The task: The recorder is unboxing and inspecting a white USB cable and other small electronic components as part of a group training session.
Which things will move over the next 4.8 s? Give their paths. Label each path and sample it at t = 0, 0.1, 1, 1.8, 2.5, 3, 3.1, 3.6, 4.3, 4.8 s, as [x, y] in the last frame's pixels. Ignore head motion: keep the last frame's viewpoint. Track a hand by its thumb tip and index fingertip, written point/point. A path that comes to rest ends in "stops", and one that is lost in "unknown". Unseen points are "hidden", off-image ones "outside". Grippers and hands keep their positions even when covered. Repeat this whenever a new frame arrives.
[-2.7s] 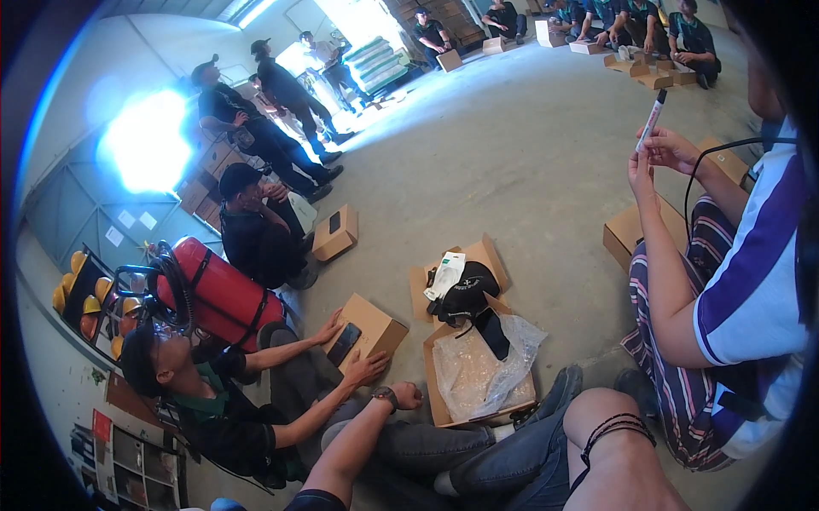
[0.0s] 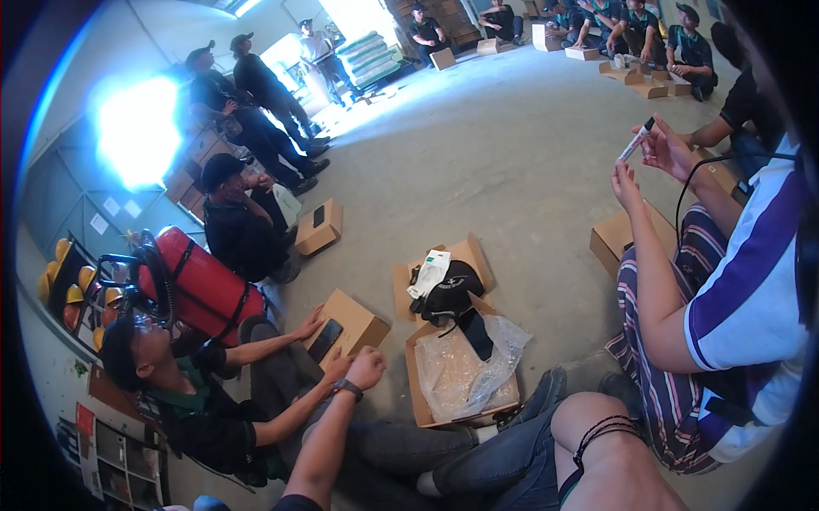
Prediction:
small clear plastic piece: hidden hidden hidden [429, 347] [446, 357] [471, 327] [462, 326] [446, 353] [437, 355] [428, 349]
left hand: [382, 366]/[382, 367] [382, 359]/[382, 360] [412, 360]/[410, 354] [415, 343]/[423, 343] [438, 359]/[440, 360] [429, 357]/[430, 356] [430, 360]/[427, 347] [434, 359]/[438, 349] [436, 357]/[437, 352] [429, 357]/[432, 345]

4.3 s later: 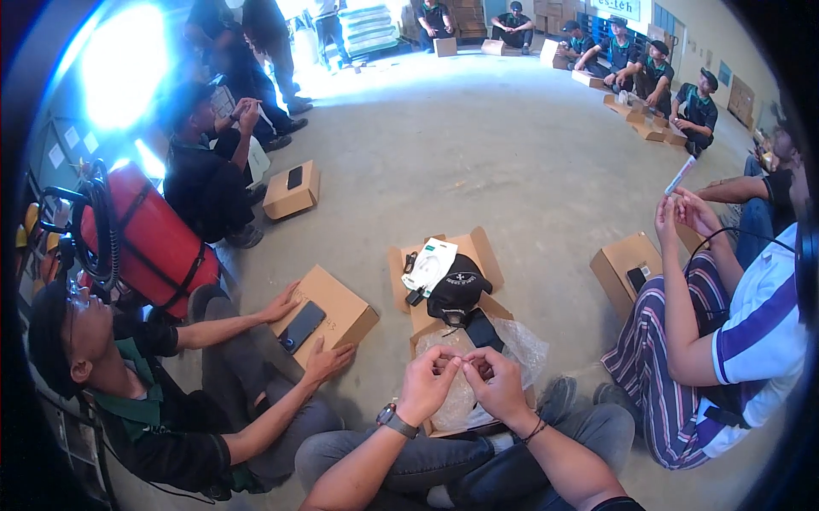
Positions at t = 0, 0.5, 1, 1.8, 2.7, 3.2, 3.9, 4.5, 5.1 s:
right hand: [465, 366]/[468, 363] [462, 370]/[461, 358] [470, 360]/[470, 350] [467, 360]/[477, 348] [470, 358]/[470, 353] [462, 366]/[463, 360] [470, 362]/[472, 355] stops

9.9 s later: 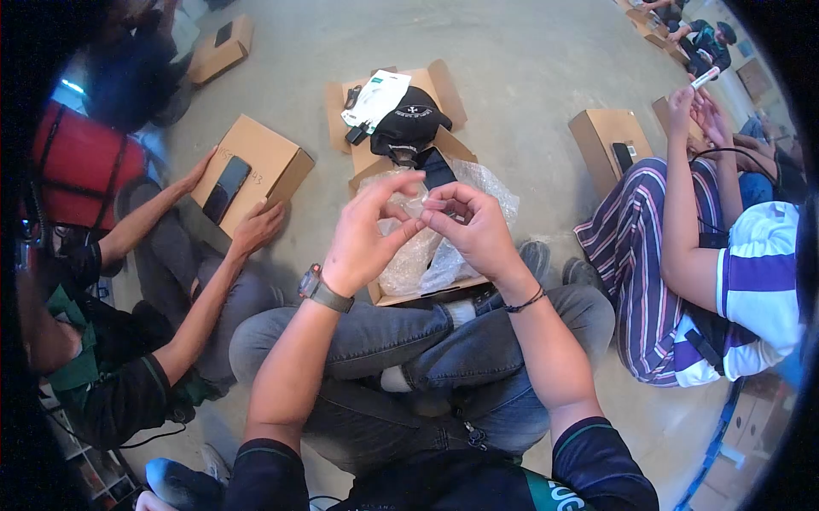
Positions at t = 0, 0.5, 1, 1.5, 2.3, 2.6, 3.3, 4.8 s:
black cap with white logo: [411, 123] [411, 123] [411, 123] [411, 123] [411, 123] [409, 126] [435, 47] [401, 115]
bubble wrap sheet: [438, 243] [438, 243] [441, 232] [455, 222] [455, 203] stops
small clear plastic piece: [420, 206] [367, 173] hidden hidden hidden hidden hidden hidden
left hand: [422, 220]/[419, 197] [363, 180]/[360, 176] [330, 169]/[343, 162] [351, 181]/[360, 163] [409, 251]/[417, 250] [405, 254]/[405, 256] [420, 260]/[421, 252] [419, 260]/[413, 250]
right hand: [427, 212]/[429, 205] [457, 197]/[466, 178] [528, 200]/[529, 181] [485, 249]/[487, 253] [455, 249]/[443, 241] [435, 192]/[433, 178] [475, 9]/[461, 21] [428, 268]/[423, 235]

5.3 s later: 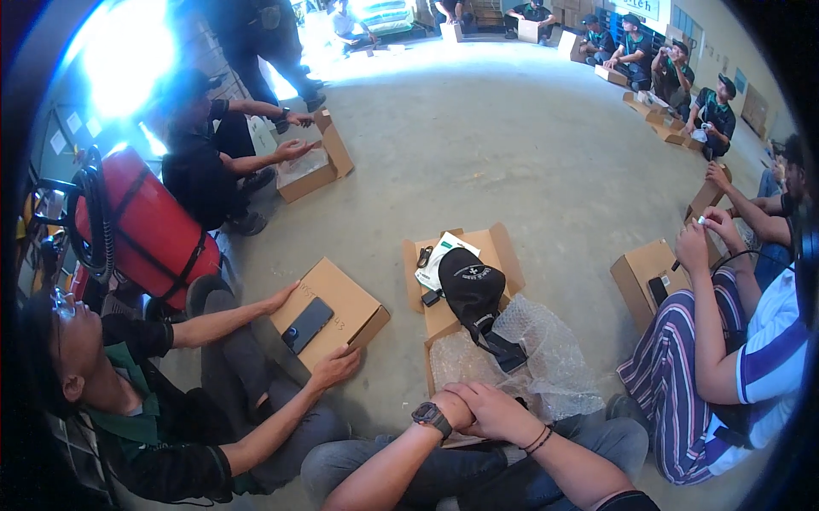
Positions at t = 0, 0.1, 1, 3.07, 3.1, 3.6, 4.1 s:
right hand: [457, 431]/[447, 386] [457, 431]/[451, 391] [446, 438]/[432, 402] [447, 440]/[439, 400] stops

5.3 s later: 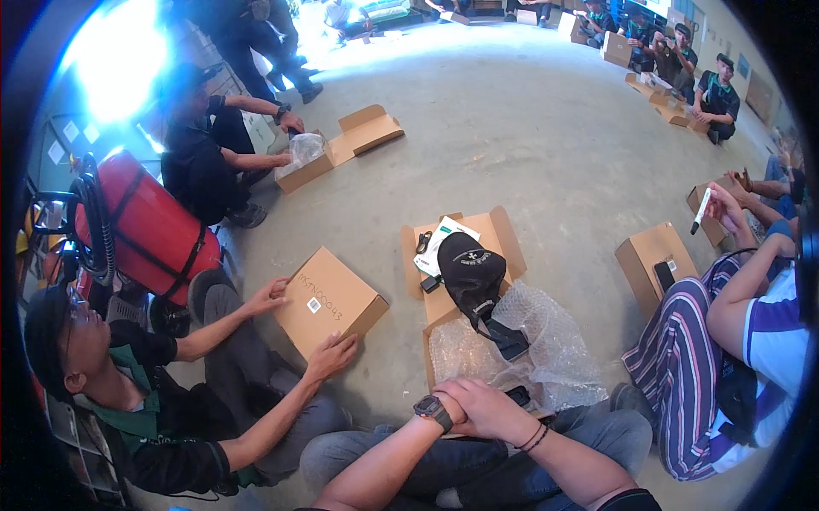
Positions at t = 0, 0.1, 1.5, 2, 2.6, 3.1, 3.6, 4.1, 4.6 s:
black cap with white logo: [471, 271] [471, 271] [471, 271] [472, 246] [535, 353] [522, 363] [547, 330] [500, 348] [538, 345]
white USB cable package: [440, 241] [440, 241] [440, 241] [440, 241] [440, 241] [440, 241] [453, 248] [459, 245] [467, 131]
bubble wrap sheet: [517, 350] [517, 350] [517, 350] [517, 350] [517, 350] [482, 336] [427, 343] stops
left hand: [472, 413]/[480, 393] [472, 413]/[481, 393] [490, 402]/[478, 397] [508, 385]/[505, 382] [491, 391]/[492, 387] [482, 390]/[480, 385] [508, 390]/[513, 375] [508, 393]/[520, 363] [509, 364]/[514, 343]

